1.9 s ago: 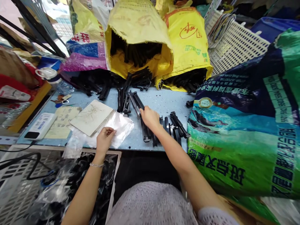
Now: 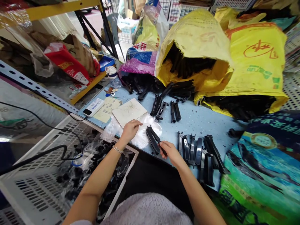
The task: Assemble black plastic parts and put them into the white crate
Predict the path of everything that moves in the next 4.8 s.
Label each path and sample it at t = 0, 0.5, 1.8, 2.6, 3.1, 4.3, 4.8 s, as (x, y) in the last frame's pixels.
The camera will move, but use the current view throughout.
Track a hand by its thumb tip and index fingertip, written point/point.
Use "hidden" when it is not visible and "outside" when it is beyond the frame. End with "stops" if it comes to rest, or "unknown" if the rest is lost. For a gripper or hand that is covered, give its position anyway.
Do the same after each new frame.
black plastic part assembly: (183, 146) (183, 146) (168, 141) (160, 125) (166, 133) (149, 145) hidden
small clear plastic bag: hidden hidden hidden (145, 130) (150, 130) (149, 138) hidden
left hand: (139, 127)/(143, 125) (136, 127)/(142, 123) (146, 139)/(147, 138) (143, 131)/(148, 130) (141, 132)/(148, 125) (152, 169)/(155, 157) (103, 169)/(101, 170)
right hand: (160, 142)/(159, 146) (156, 140)/(156, 145) (173, 148)/(172, 143) (159, 134)/(159, 132) (165, 143)/(163, 142) (155, 158)/(153, 150) (193, 143)/(187, 137)

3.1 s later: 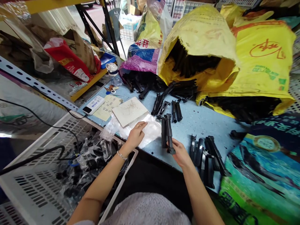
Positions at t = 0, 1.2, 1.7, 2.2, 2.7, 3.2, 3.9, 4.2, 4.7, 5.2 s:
black plastic part assembly: (167, 133) (150, 145) hidden hidden hidden hidden hidden hidden hidden hidden
black plastic part assembly: (196, 151) (196, 151) (196, 151) (172, 148) (155, 143) (157, 146) (147, 129) (152, 137) (152, 139) hidden
small clear plastic bag: (151, 130) (150, 138) hidden hidden hidden hidden hidden hidden hidden hidden
left hand: (142, 132)/(149, 124) (152, 169)/(156, 157) (102, 167)/(100, 168) (147, 135)/(147, 137) (142, 133)/(139, 131) (135, 133)/(140, 131) (139, 133)/(143, 130) (136, 131)/(142, 121) (147, 152)/(157, 143) (103, 169)/(105, 171)
right hand: (165, 144)/(163, 142) (155, 159)/(154, 150) (195, 144)/(188, 138) (183, 148)/(179, 146) (164, 146)/(162, 145) (163, 148)/(161, 146) (152, 132)/(150, 133) (161, 141)/(158, 137) (154, 147)/(150, 141) (210, 174)/(214, 177)

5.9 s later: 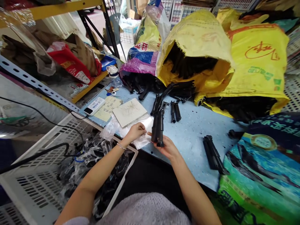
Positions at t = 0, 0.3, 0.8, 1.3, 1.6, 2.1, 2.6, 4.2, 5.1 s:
black plastic part assembly: (175, 111) (175, 111) (175, 111) (175, 111) (175, 111) (175, 111) (175, 111) (176, 111) (165, 135)
black plastic part assembly: (158, 128) (152, 143) (135, 151) hidden hidden hidden hidden hidden hidden
black plastic part assembly: (213, 153) (213, 153) (213, 153) (201, 146) (165, 137) (154, 128) (153, 130) hidden hidden
small clear plastic bag: (145, 134) (146, 133) (134, 145) hidden hidden hidden hidden hidden hidden
left hand: (144, 131)/(145, 132) (137, 129)/(144, 122) (130, 171)/(144, 163) (103, 160)/(102, 164) (149, 136)/(149, 137) (142, 131)/(144, 130) (145, 131)/(141, 130) (101, 143)/(101, 145) (170, 134)/(168, 125)
right hand: (157, 138)/(154, 137) (156, 153)/(152, 152) (154, 163)/(148, 155) (201, 154)/(199, 154) (169, 144)/(165, 143) (155, 134)/(153, 133) (157, 137)/(154, 135) (179, 113)/(178, 116) (173, 144)/(172, 149)

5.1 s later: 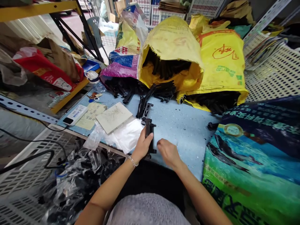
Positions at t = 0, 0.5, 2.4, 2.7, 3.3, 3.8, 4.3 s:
black plastic part assembly: (141, 107) (141, 107) (148, 133) (151, 135) (165, 144) hidden hidden
black plastic part assembly: hidden hidden hidden hidden hidden (155, 128) (147, 130)
right hand: (157, 143)/(158, 148) (145, 109)/(148, 113) (154, 116)/(155, 123) (157, 120)/(157, 128) (166, 95)/(164, 92) (162, 128)/(157, 132) (155, 132)/(157, 136)

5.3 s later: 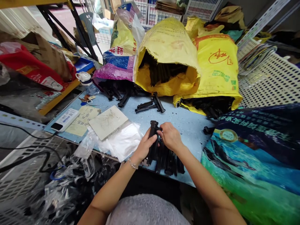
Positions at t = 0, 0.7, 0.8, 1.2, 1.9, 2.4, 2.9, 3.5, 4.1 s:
black plastic part assembly: (152, 139) (146, 148) (146, 148) (153, 144) (134, 136) (127, 144) hidden hidden hidden
black plastic part assembly: hidden hidden hidden hidden (152, 153) (152, 153) (152, 153) (146, 140) (137, 140)
small clear plastic bag: hidden hidden hidden (128, 139) (123, 144) (125, 139) hidden hidden hidden
left hand: (156, 134)/(156, 128) (148, 142)/(147, 136) (147, 140)/(147, 135) (134, 147)/(134, 146) (121, 139)/(123, 140) (120, 154)/(129, 141) (70, 182)/(72, 184) (133, 146)/(134, 146) (117, 139)/(123, 136)
right hand: (158, 131)/(160, 129) (174, 157)/(173, 149) (170, 159)/(170, 148) (156, 156)/(154, 150) (137, 141)/(135, 141) (130, 150)/(127, 152) (155, 158)/(159, 156) (150, 146)/(149, 141) (138, 146)/(136, 144)

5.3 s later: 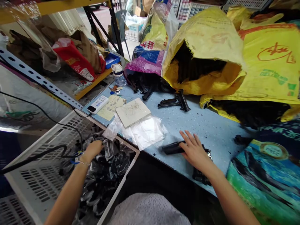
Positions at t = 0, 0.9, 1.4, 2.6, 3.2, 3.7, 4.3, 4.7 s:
black plastic part assembly: (173, 148) (183, 145) (158, 140) hidden hidden hidden hidden hidden
black plastic part assembly: (200, 173) (200, 173) (200, 173) (200, 173) (161, 143) (155, 141) (155, 140) (157, 135)
small clear plastic bag: hidden hidden hidden (148, 133) (149, 133) (149, 133) (149, 133) (155, 128)
right hand: (184, 150)/(180, 147) (180, 153)/(176, 147) (163, 150)/(164, 138) (200, 152)/(190, 148) (167, 149)/(164, 139) (161, 145)/(157, 139) (158, 142)/(157, 142) (158, 140)/(157, 138)

